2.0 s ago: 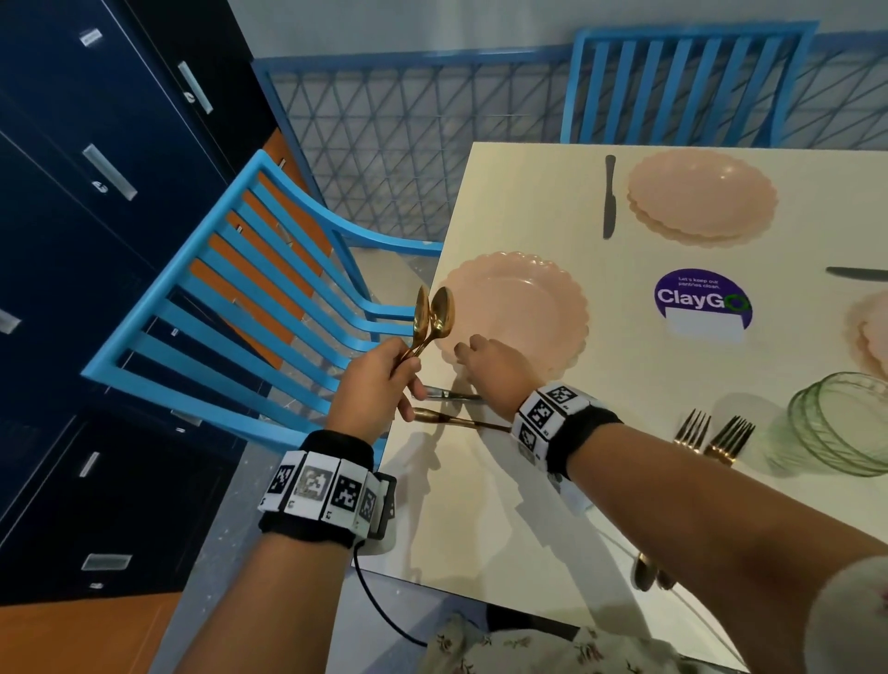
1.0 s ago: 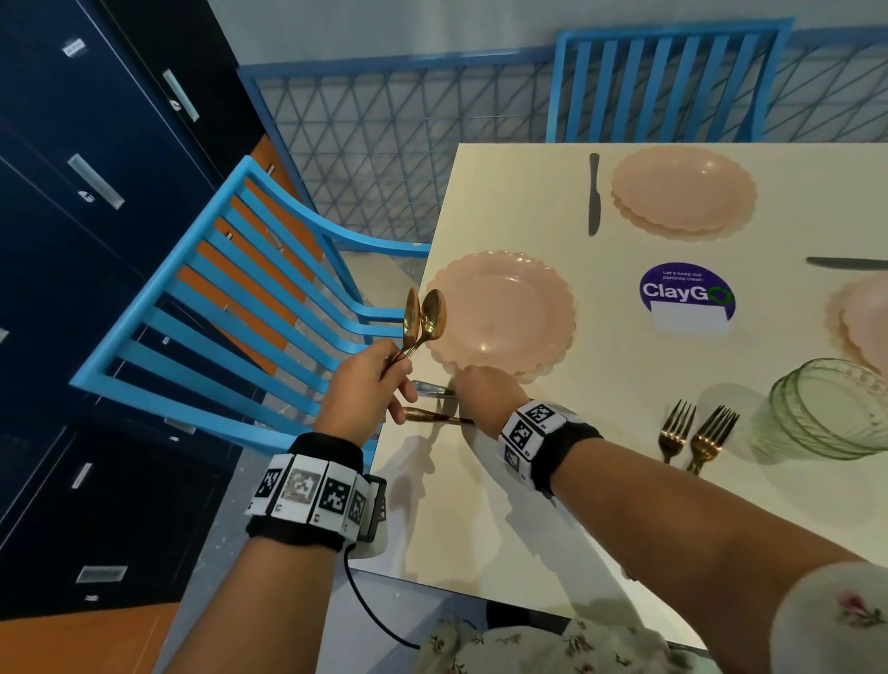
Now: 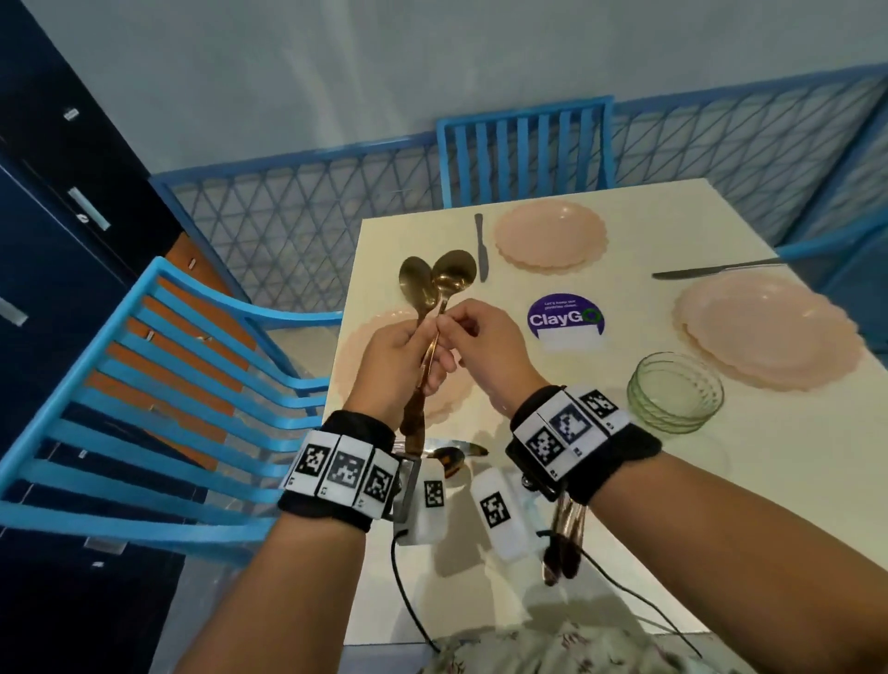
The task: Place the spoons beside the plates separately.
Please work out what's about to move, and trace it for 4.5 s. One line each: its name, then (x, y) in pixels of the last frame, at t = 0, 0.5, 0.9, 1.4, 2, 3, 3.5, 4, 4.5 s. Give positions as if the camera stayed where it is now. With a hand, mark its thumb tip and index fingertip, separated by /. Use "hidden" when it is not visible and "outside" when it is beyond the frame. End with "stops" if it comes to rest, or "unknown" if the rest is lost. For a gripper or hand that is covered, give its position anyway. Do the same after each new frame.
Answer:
gold spoon: (434, 333) (732, 206) (758, 211) (701, 245) (700, 256) (707, 256) stops
gold spoon: (419, 333) (594, 212) (626, 190) (583, 245) (579, 260) (575, 270) stops
left hand: (429, 317)/(454, 340) (607, 194)/(623, 230) (626, 185)/(625, 220) (585, 241)/(584, 266) (580, 256)/(583, 278) (579, 265)/(574, 289) (585, 264)/(581, 287) (582, 265)/(577, 288) (585, 270)/(575, 291)
right hand: (437, 316)/(433, 326) (727, 188)/(732, 195) (766, 216)/(758, 213) (707, 247)/(700, 246) (711, 255)/(699, 254) (722, 253)/(713, 255) (726, 262)/(718, 257) (731, 261)/(728, 258) (730, 259)/(726, 258)

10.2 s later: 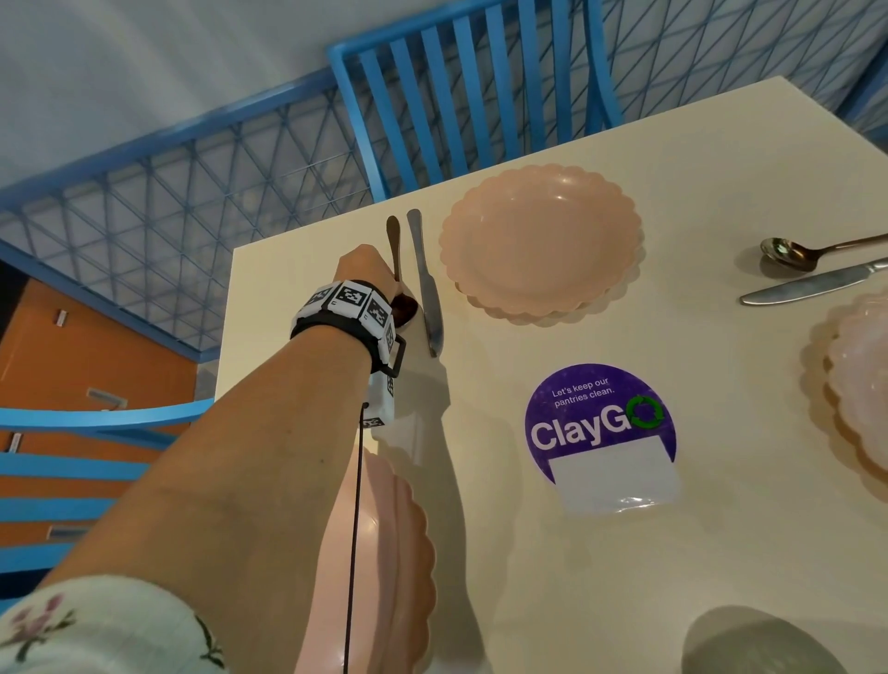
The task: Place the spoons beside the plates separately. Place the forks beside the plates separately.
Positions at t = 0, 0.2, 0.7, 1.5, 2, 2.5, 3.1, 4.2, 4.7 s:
gold fork: outside outside outside outside outside (469, 673) (253, 366) (354, 414) (337, 433)
gold fork: outside outside outside outside outside (519, 588) (605, 610) (576, 589) (571, 583)
gold fork: outside outside outside outside outside (504, 599) (593, 608) (566, 587) (561, 584)

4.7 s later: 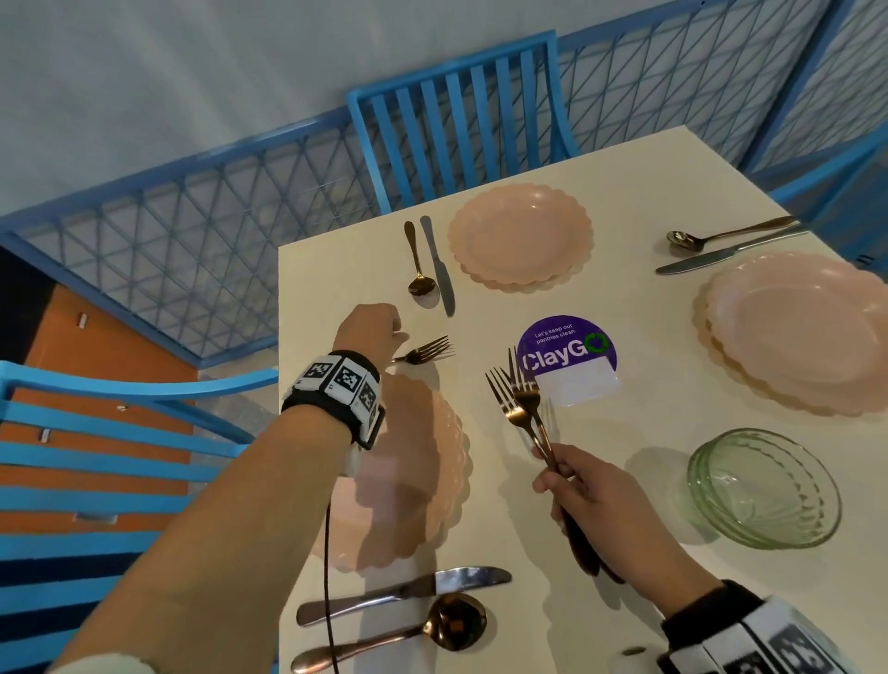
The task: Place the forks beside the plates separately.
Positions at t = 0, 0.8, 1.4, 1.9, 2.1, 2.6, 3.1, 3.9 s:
gold fork: (552, 461) (610, 298) (869, 378) (854, 447) (843, 446) (854, 438) (846, 435) (855, 433)
gold fork: (545, 460) (599, 306) (677, 259) (636, 284) (637, 281) (654, 279) stops
left hand: (400, 331)/(392, 325) (617, 301)/(638, 341) (718, 223)/(748, 245) (670, 264)/(688, 281) (670, 263)/(688, 280) (689, 264)/(708, 279) (697, 260)/(710, 276) (696, 261)/(710, 275)
right hand: (542, 471)/(526, 458) (612, 315)/(587, 306) outside outside outside outside outside outside

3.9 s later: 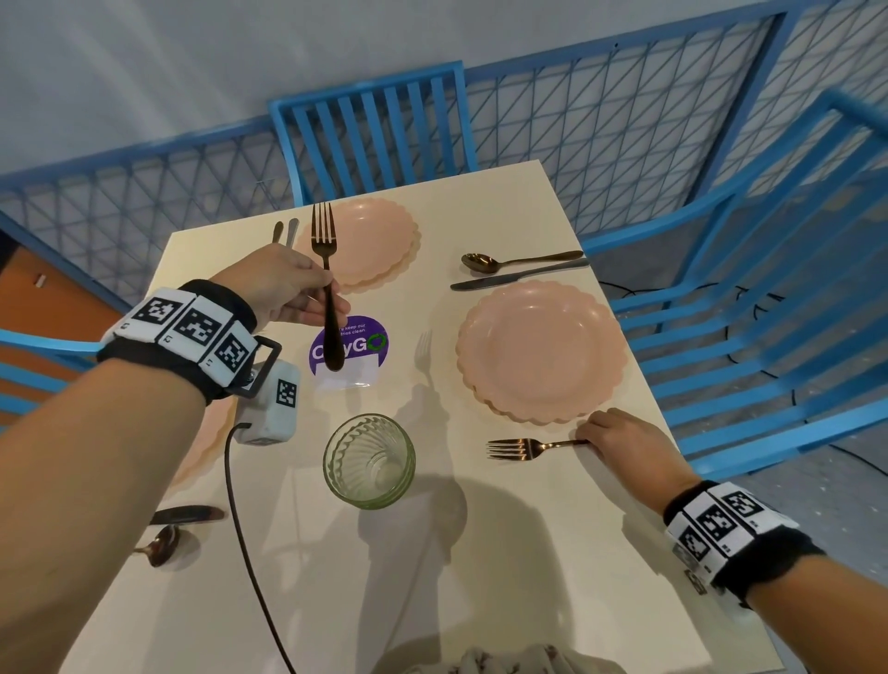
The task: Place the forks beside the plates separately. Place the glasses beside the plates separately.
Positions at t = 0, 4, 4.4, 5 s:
gold fork: (565, 443) hidden (530, 443) (530, 443)
gold fork: (329, 285) (413, 228) stops
right hand: (607, 486)/(589, 468) (402, 184)/(410, 200) (423, 376)/(393, 340) (338, 530)/(372, 425)

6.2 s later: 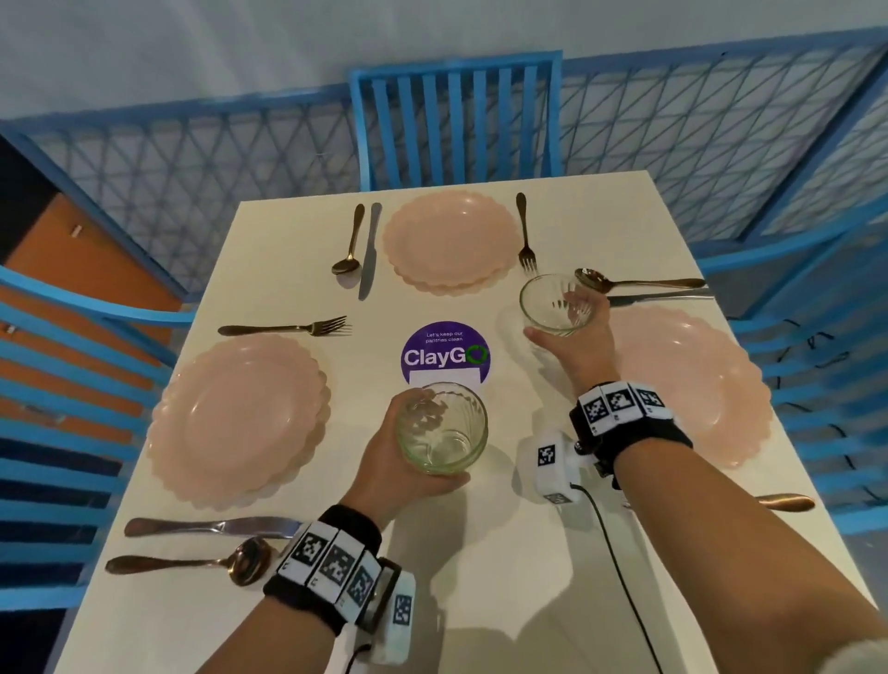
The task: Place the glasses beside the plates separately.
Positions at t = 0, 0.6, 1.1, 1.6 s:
green ribbed glass: (441, 427) (437, 423) (404, 421) (342, 331)
green ribbed glass: (441, 435) (437, 432) (407, 430) (335, 452)
left hand: (469, 484)/(434, 399) (464, 481)/(428, 395) (421, 489)/(388, 400) (350, 494)/(304, 426)
right hand: (528, 331)/(577, 292) (514, 354)/(568, 294) (380, 483)/(396, 386) (284, 398)/(337, 296)

